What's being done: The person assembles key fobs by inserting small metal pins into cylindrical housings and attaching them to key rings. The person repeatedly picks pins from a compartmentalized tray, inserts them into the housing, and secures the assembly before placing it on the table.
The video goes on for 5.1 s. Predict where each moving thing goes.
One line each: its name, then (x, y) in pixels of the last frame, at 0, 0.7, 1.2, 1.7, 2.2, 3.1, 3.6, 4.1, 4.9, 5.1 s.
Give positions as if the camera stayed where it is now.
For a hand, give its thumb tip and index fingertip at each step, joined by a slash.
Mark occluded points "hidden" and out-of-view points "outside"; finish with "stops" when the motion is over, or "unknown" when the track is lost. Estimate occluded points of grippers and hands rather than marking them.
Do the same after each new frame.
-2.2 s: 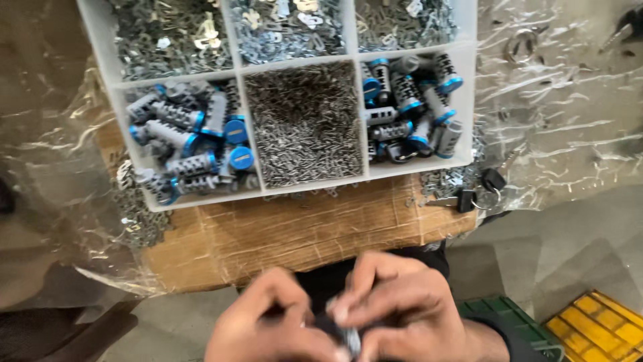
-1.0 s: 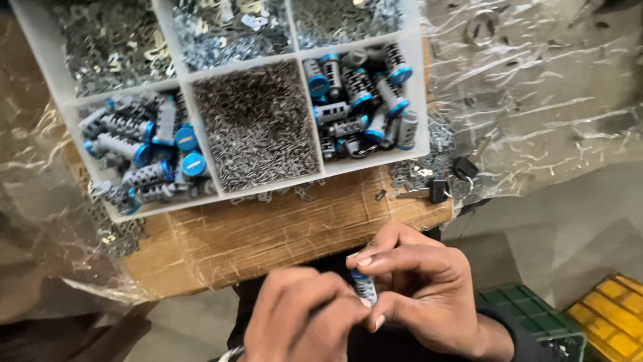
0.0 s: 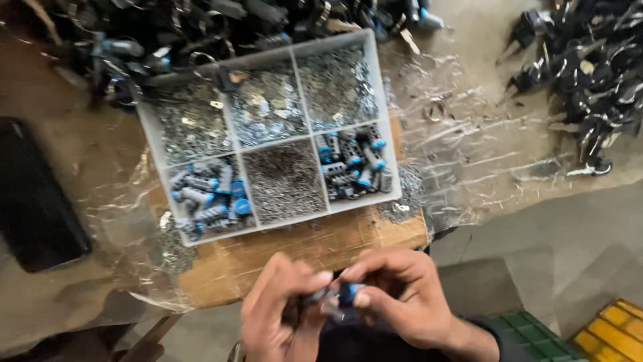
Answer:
grey lock cylinder with blue cap: hidden (375, 174) (374, 158) (328, 171) (322, 194) (333, 174) (327, 189) (331, 177) (327, 183) (323, 188)
left hand: (327, 298)/(311, 282) (264, 221)/(241, 212) (290, 183)/(283, 170) (295, 194)/(289, 183) (301, 186)/(289, 183) (301, 185)/(293, 178) (310, 192)/(296, 186) (301, 182)/(293, 177) (302, 195)/(289, 183) (297, 195)/(284, 183)
right hand: (366, 293)/(359, 276) (357, 208)/(360, 173) (384, 154)/(374, 138) (334, 191)/(332, 153) (331, 208)/(330, 179) (338, 189)/(340, 153) (334, 205)/(334, 173) (338, 194)/(340, 160) (334, 201)/(333, 167) (331, 204)/(332, 169)

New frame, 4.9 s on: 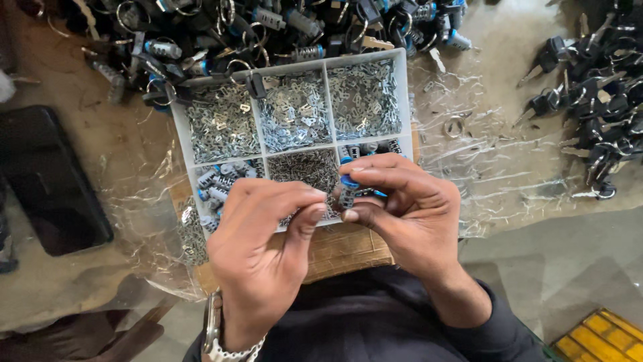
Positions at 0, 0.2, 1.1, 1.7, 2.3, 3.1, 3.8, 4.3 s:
grey lock cylinder with blue cap: (347, 192) (343, 197) (349, 198) (355, 181) (355, 186) (349, 191) (353, 184) (349, 184)
left hand: (327, 205)/(317, 195) (323, 206)/(312, 194) (328, 206)/(318, 190) (322, 193)/(316, 183) (318, 197)/(311, 187) (328, 214)/(321, 205) (320, 194)/(311, 185) (315, 200)/(306, 182)
right hand: (351, 210)/(354, 177) (349, 213)/(354, 181) (352, 213)/(357, 186) (356, 201)/(362, 167) (357, 200)/(365, 169) (352, 204)/(358, 174) (354, 199)/(361, 166) (352, 201)/(358, 168)

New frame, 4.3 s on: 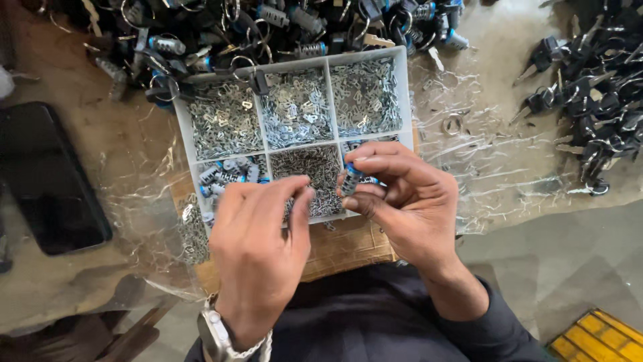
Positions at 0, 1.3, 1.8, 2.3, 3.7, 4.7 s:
grey lock cylinder with blue cap: (350, 180) (346, 189) (377, 198) (454, 293) (470, 249) (357, 319)
left hand: (317, 196)/(308, 177) (326, 205)/(319, 193) (337, 205)/(327, 177) (528, 66)/(550, 48) (336, 269)/(340, 259) (253, 260)/(216, 240)
right hand: (353, 197)/(359, 164) (349, 204)/(356, 178) (383, 224)/(394, 195) (443, 307)/(465, 285) (459, 271)/(483, 243) (362, 327)/(360, 308)

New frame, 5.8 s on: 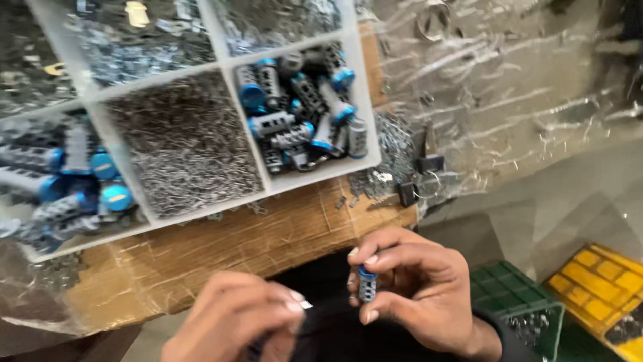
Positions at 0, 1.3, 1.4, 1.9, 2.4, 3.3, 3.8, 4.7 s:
grey lock cylinder with blue cap: (368, 283) (341, 298) (343, 301) (399, 291) (364, 291) (352, 290) (343, 284) (359, 283)
left hand: (304, 303)/(306, 301) (330, 304)/(314, 307) (338, 304)/(334, 304) (334, 252)/(324, 219) (356, 305)/(352, 300) (273, 275)/(278, 266) (326, 303)/(332, 298) (290, 278)/(294, 289)
right hand: (364, 308)/(368, 265) (346, 320)/(343, 279) (346, 320)/(341, 284) (400, 314)/(402, 270) (367, 314)/(368, 269) (356, 314)/(350, 265) (344, 313)/(340, 269) (364, 311)/(368, 261)

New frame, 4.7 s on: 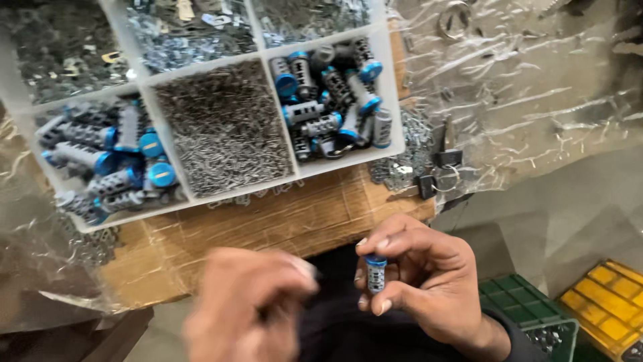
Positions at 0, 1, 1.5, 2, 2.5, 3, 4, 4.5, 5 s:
grey lock cylinder with blue cap: (376, 274) (309, 313) (333, 300) (336, 294) (343, 282) (330, 278) (386, 253) (296, 285) hidden
pair of black-headed keys on a ring: (441, 174) (441, 174) (441, 174) (441, 174) (441, 174) (441, 174) (219, 228) outside hidden
left hand: (311, 264)/(316, 272) (158, 276)/(104, 251) (231, 277)/(174, 248) (222, 285)/(200, 259) (241, 297)/(245, 266) (319, 294)/(316, 294) (258, 274)/(241, 215) outside/(116, 343) (301, 339)/(297, 335)
right hand: (380, 301)/(386, 252) (321, 330)/(303, 290) (340, 329)/(328, 282) (343, 323)/(331, 276) (345, 311)/(340, 262) (336, 298)/(330, 260) (393, 251)/(386, 232) (314, 284)/(304, 260) (324, 313)/(301, 274)

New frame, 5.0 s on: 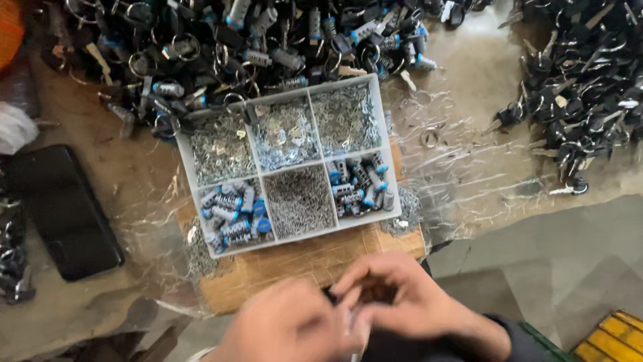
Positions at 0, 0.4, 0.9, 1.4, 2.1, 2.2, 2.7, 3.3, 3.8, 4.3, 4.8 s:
grey lock cylinder with blue cap: hidden hidden (350, 185) (340, 204) (336, 219) (334, 219) (330, 220) (339, 193) (335, 202) (336, 196) (334, 206)
left hand: (339, 330)/(339, 324) (249, 156)/(263, 130) (300, 207)/(294, 197) (311, 214)/(300, 205) (317, 226)/(305, 224) (316, 228)/(304, 226) (314, 231)/(304, 231) (315, 208)/(308, 197) (327, 214)/(317, 207) (306, 209)/(301, 200) (316, 214)/(304, 204)
right hand: (352, 318)/(336, 292) (362, 209)/(334, 180) (361, 201)/(348, 177) (344, 222)/(344, 187) (340, 235)/(339, 206) (338, 239)/(338, 208) (334, 234)/(332, 207) (344, 209)/(340, 177) (344, 217)/(342, 194) (340, 210)/(338, 183) (340, 218)/(344, 192)

